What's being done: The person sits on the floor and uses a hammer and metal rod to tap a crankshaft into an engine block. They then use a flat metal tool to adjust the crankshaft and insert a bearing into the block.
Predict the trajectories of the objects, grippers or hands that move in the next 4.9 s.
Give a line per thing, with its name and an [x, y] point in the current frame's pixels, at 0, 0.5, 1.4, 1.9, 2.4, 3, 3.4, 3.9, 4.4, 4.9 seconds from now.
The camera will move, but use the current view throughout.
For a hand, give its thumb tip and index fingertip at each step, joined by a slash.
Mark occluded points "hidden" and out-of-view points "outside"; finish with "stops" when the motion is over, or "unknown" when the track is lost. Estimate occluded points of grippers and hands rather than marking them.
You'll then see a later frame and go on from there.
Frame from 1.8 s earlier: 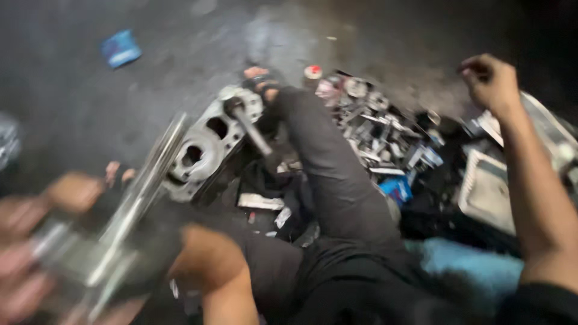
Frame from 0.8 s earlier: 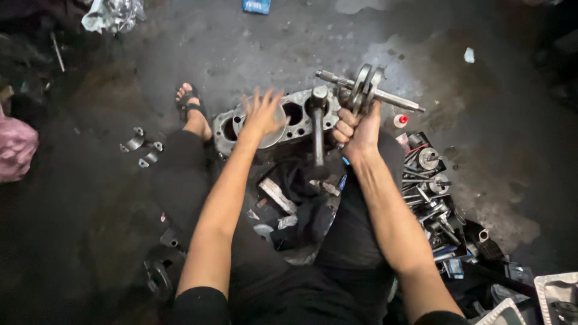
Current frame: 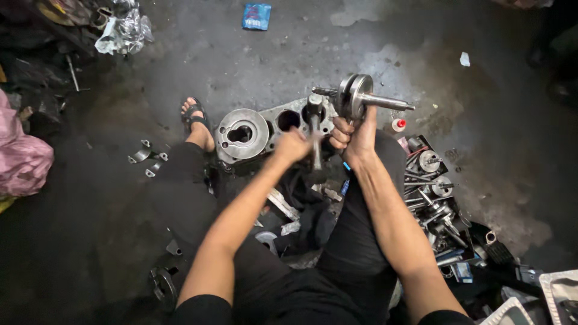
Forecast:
steel crankshaft with connecting rod: [356, 97] [370, 93] [352, 96] [339, 26] [297, 106] [236, 125] [229, 121] [233, 122] [229, 109] [215, 126]
metal-handled hammer: [316, 129] [309, 163] [298, 200] stops
left hand: [319, 141]/[305, 141] [292, 174]/[292, 167] [233, 111]/[231, 98] [233, 127]/[231, 113] [260, 144]/[249, 115] [216, 123]/[210, 91] [211, 120]/[196, 79] [219, 125]/[201, 82] [211, 98]/[216, 72] [211, 124]/[222, 103]
right hand: [374, 95]/[350, 119] [392, 93]/[360, 118] [365, 102]/[351, 123] [332, 49]/[344, 24] [292, 97]/[302, 97] [261, 156]/[261, 150] [281, 157]/[280, 159] [297, 142]/[299, 165] [357, 174]/[369, 156] outside

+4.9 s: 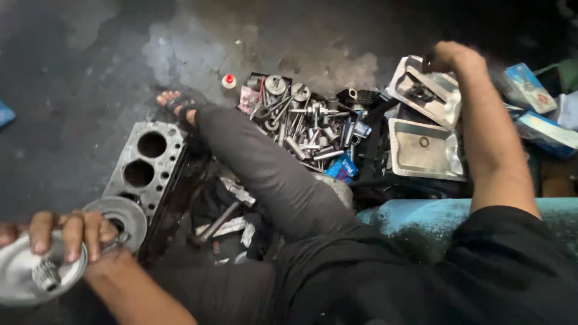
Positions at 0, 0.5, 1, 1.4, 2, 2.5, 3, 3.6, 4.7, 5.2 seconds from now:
steel crankshaft with connecting rod: [41, 268] outside [53, 250] [97, 199] [119, 203] [118, 210] [120, 213] [122, 212] outside [21, 263]
left hand: [32, 271]/[13, 243] outside outside [13, 213]/outside [19, 205]/outside [22, 215]/[2, 178] [31, 220]/[19, 186] [38, 215]/[27, 182] outside outside
right hand: [422, 72]/[422, 63] [399, 80]/[410, 72] unknown

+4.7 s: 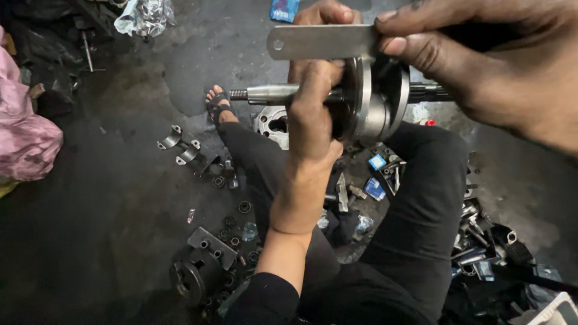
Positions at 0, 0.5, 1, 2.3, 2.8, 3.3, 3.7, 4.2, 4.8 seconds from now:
steel crankshaft with connecting rod: [375, 97] [373, 100] [372, 100] [288, 82] [284, 112] [298, 103] [300, 101] [300, 102] [284, 105]
flat metal strip: [323, 42] [319, 43] [312, 48] hidden hidden hidden hidden hidden hidden
round metal plate with holes: [274, 125] [274, 125] [274, 125] [274, 125] hidden hidden hidden hidden [293, 119]
left hand: [324, 53]/[340, 33] [325, 67]/[338, 75] [350, 84]/[342, 82] [272, 58]/[280, 51] [275, 98]/[276, 83] [285, 96]/[285, 80] [286, 95]/[287, 79] [286, 96]/[287, 81] [266, 99]/[266, 82]
right hand: [409, 47]/[399, 35] [388, 45]/[370, 41] [381, 78]/[371, 75] [568, 213]/[572, 196] [309, 132]/[318, 112] [370, 111]/[366, 111] [353, 108]/[352, 114] [365, 109]/[363, 139] [296, 154]/[287, 131]

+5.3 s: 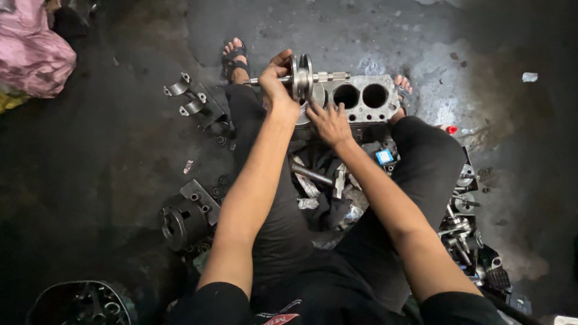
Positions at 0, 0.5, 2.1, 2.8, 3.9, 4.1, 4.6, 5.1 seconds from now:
steel crankshaft with connecting rod: [302, 78] [315, 80] [323, 97] stops
round metal plate with holes: [307, 101] [323, 102] stops
small blue and white box: [384, 157] [384, 157] [384, 157] [384, 157] [429, 183] [431, 189] [431, 189] [464, 186]
left hand: [284, 68]/[289, 48] [298, 61]/[309, 48] [243, 96]/[240, 89] [259, 140]/[235, 120] outside [327, 90]/[330, 86] outside outside
right hand: [316, 116]/[304, 100] [334, 120]/[338, 97] [481, 255]/[492, 258] [391, 169]/[398, 159] [420, 177]/[439, 167] [424, 188]/[447, 176] [422, 184]/[443, 172] [455, 181]/[485, 176]

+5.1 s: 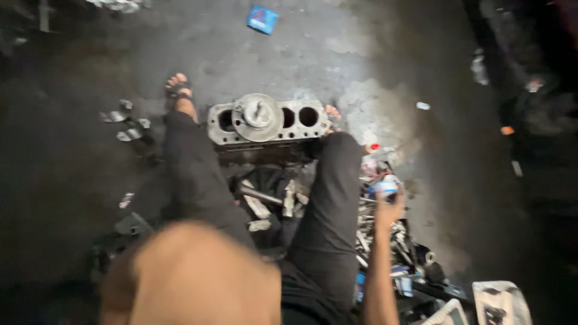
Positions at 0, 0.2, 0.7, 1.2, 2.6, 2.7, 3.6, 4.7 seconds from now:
small blue and white box: [387, 187] [417, 150] [265, 112] [274, 114] [253, 106] [257, 107] [266, 115] [234, 104]
left hand: outside [309, 118]/[310, 115] [255, 71]/[277, 86] [266, 83]/[278, 81] [241, 83]/[255, 84] [243, 82]/[259, 83] [262, 84]/[266, 92] [218, 74]/[228, 78]
right hand: [378, 181]/[399, 173] [396, 156]/[432, 139] [284, 105]/[286, 79] [278, 109]/[285, 91] [257, 116]/[270, 93] [258, 117]/[268, 93] [275, 110]/[281, 103] [262, 106]/[267, 106]

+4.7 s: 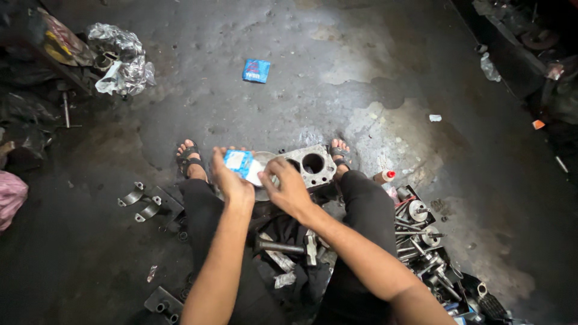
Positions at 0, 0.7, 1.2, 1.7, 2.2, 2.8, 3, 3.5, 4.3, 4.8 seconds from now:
small blue and white box: [239, 163] [259, 182] [257, 190] [288, 235] stops
small steel bearing: hidden hidden [280, 183] [288, 172] [282, 187] [268, 177] [267, 178] [271, 168] [258, 165] [260, 163]
blue and clear plastic wrapper: hidden hidden [281, 182] [288, 173] [279, 188] [263, 179] [259, 179] [230, 192] [224, 197] [221, 200]
left hand: [215, 150]/[225, 150] [284, 175]/[275, 168] [278, 185]/[272, 173] [293, 183]/[281, 154] [290, 203]/[280, 173] [269, 183]/[265, 171] [254, 175]/[258, 170] [228, 189]/[228, 179] [242, 167]/[236, 163] [260, 161]/[259, 155]
right hand: [261, 176]/[267, 173] [291, 160]/[272, 170] [285, 165]/[273, 173] [290, 156]/[290, 151] [281, 171]/[276, 163] [276, 163]/[262, 169] [279, 163]/[266, 171] [273, 174]/[273, 162] [271, 178]/[262, 168] [279, 136]/[275, 137]

